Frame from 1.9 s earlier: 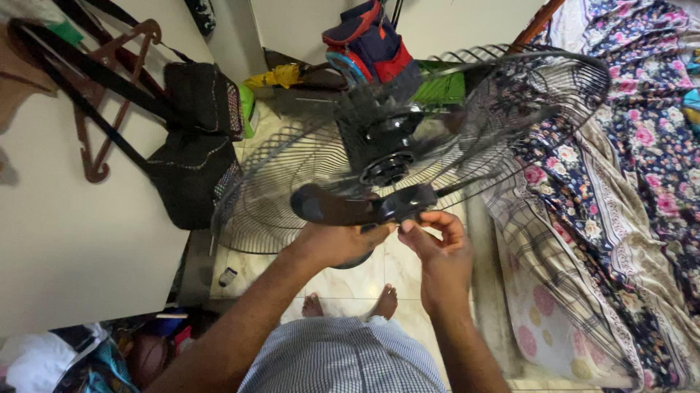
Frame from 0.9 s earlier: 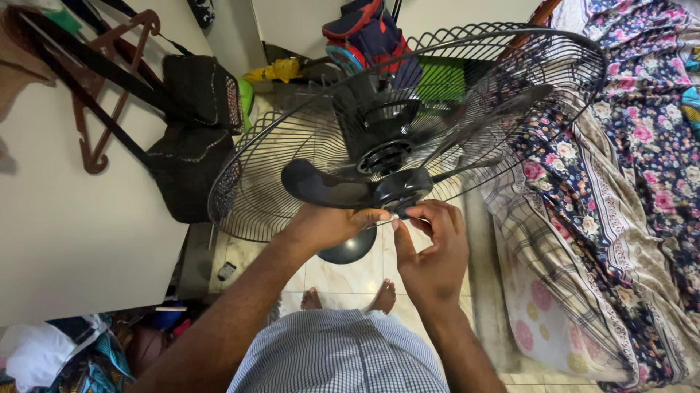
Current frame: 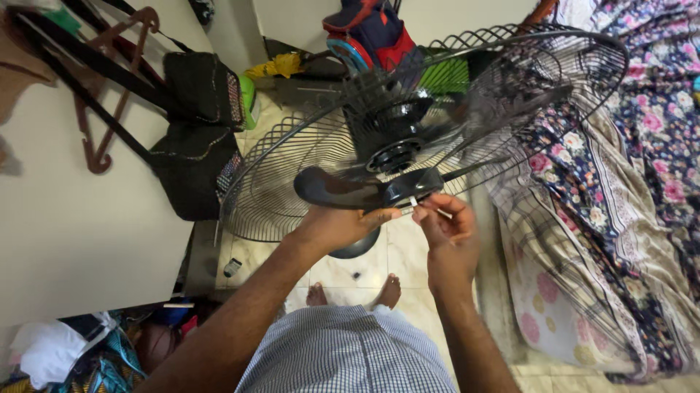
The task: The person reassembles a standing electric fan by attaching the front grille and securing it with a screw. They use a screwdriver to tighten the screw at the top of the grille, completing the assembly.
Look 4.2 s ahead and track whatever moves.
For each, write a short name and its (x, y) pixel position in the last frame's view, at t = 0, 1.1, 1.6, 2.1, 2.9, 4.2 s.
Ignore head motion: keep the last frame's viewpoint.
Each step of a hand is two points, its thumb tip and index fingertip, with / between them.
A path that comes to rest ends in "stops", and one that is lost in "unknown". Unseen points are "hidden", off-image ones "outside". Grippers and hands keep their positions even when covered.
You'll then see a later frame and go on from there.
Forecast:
black fan blade: (412, 184) (404, 188) (390, 173) stops
small black blade cap nut: (357, 275) (357, 275) (357, 275) (357, 275) hidden (485, 175)
left hand: (399, 216)/(381, 201) (366, 224)/(339, 221) (451, 266)/(431, 270) (485, 239)/(470, 240) (418, 215)/(415, 219) (475, 182)/(471, 175)
right hand: (424, 213)/(436, 200) (427, 210)/(431, 207) (460, 230)/(463, 225) (538, 227)/(537, 223) (473, 182)/(472, 182) (485, 183)/(483, 169)

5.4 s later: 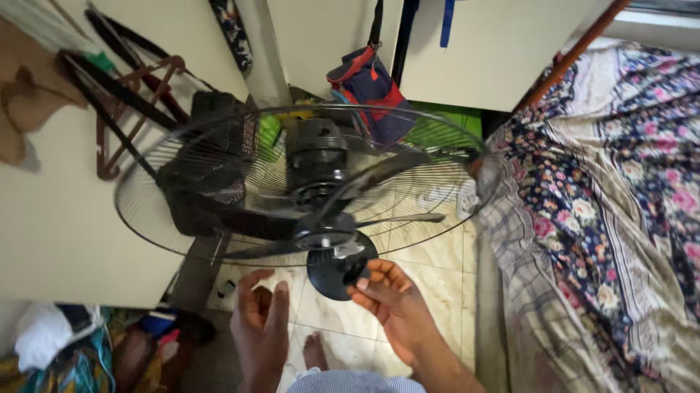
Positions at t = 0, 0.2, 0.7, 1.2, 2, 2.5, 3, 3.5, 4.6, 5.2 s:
black fan blade: (325, 229) (325, 229) (347, 244) (354, 242) (353, 232) (352, 232) (354, 233) (357, 235) (352, 225) (352, 228)
small black blade cap nut: (357, 273) (344, 259) (345, 265) (351, 263) (348, 257) (348, 256) (348, 257) (349, 258) (340, 250) (335, 252)
left hand: (285, 286)/(275, 275) (279, 257)/(253, 231) (305, 266)/(301, 239) (309, 265)/(312, 229) (306, 257)/(313, 232) (308, 263)/(313, 232) (311, 261)/(314, 235) (309, 264)/(313, 236) (305, 258)/(309, 227) (307, 259)/(310, 225)
right hand: (364, 282)/(369, 266) (344, 272)/(351, 257) (339, 275)/(347, 263) (340, 270)/(349, 262) (326, 268)/(339, 257) (325, 268)/(339, 258) (336, 262)/(340, 261) (334, 261)/(343, 261) (333, 265)/(339, 257) (342, 280)/(340, 268)

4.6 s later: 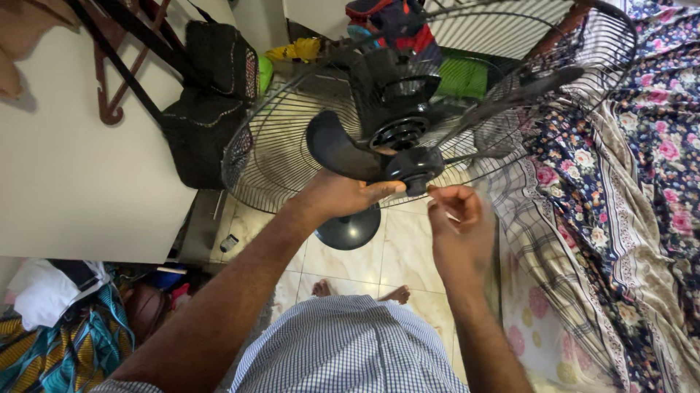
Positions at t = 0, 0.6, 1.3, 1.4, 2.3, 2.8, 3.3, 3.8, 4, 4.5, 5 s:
black fan blade: (415, 164) (410, 166) (417, 166) (416, 166) (417, 171) (422, 170) (416, 168) (417, 167) (419, 166) (418, 162) (447, 161)
small black blade cap nut: (416, 187) (411, 189) (418, 188) (416, 187) (421, 189) (421, 186) (414, 189) (416, 182) (421, 183) (418, 178) (458, 169)
left hand: (403, 192)/(400, 161) (404, 194)/(399, 159) (403, 191)/(400, 156) (404, 191)/(402, 157) (402, 190)/(400, 168) (402, 189)/(399, 167) (402, 188)/(401, 166) (401, 185)/(402, 167) (402, 185)/(401, 166) (397, 187)/(383, 163) (379, 183)/(358, 175)
right hand: (432, 199)/(438, 189) (449, 211)/(450, 200) (430, 184)/(415, 197) (431, 181)/(403, 191) (407, 198)/(417, 202) (416, 182)/(406, 195) (427, 180)/(402, 198) (413, 178)/(405, 200) (411, 182)/(409, 203) (408, 184)/(410, 197) (428, 209)/(432, 212)

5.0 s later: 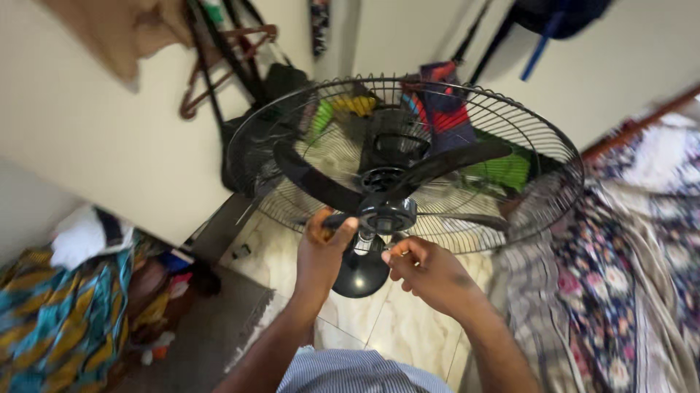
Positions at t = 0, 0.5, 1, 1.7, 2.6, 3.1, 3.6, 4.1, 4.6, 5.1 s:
black fan blade: (387, 211) (414, 209) (414, 209) hidden hidden hidden hidden hidden hidden hidden
left hand: (354, 222)/(342, 210) (336, 309)/(346, 303) outside outside outside outside outside outside outside outside
right hand: (386, 258)/(393, 264) (384, 310)/(384, 312) outside outside (261, 380)/(264, 381) (230, 380)/(224, 383) (224, 389)/(222, 388) outside outside (245, 374)/(239, 371)

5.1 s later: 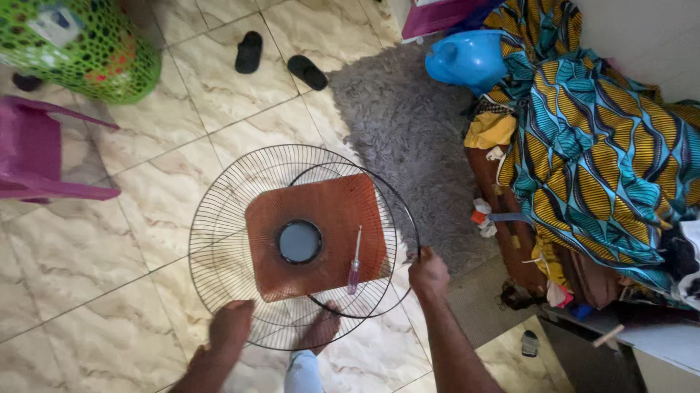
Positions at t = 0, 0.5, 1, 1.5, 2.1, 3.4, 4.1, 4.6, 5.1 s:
black plastic grille rim ring: (353, 240) (355, 225) (327, 239) (260, 272) (206, 369) hidden hidden outside outside
round wire front grille: (297, 242) (313, 227) (319, 231) (347, 242) stops
left hand: (252, 301)/(251, 309) (232, 283)/(213, 293) (262, 307)/(272, 306) (295, 337)/(293, 356) (153, 336)/(214, 319) outside outside outside outside
right hand: (418, 257)/(420, 248) (409, 256)/(413, 246) (360, 290)/(371, 279) (287, 322)/(292, 307) outside unknown

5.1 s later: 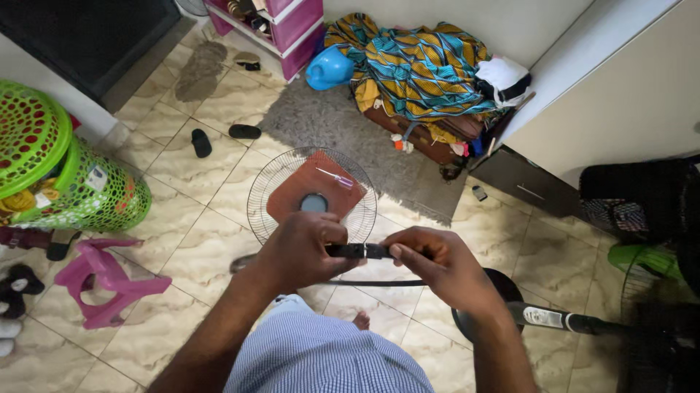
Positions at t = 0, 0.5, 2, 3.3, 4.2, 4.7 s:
black plastic grille rim ring: (366, 262) (334, 232) (310, 197) (333, 232) (425, 310) (462, 309)
purple-handled screwdriver: (336, 178) (336, 178) (332, 185) (377, 249) (465, 328) (494, 350)
left hand: (355, 264)/(328, 256) (330, 238)/(311, 229) (331, 193)/(319, 201) (334, 239)/(330, 226) (419, 277)/(418, 270) (460, 284)/(461, 279)
right hand: (393, 253)/(385, 251) (350, 223)/(346, 224) (341, 197)/(339, 187) (358, 252)/(371, 250) (440, 324)/(447, 338) (463, 336)/(466, 346)

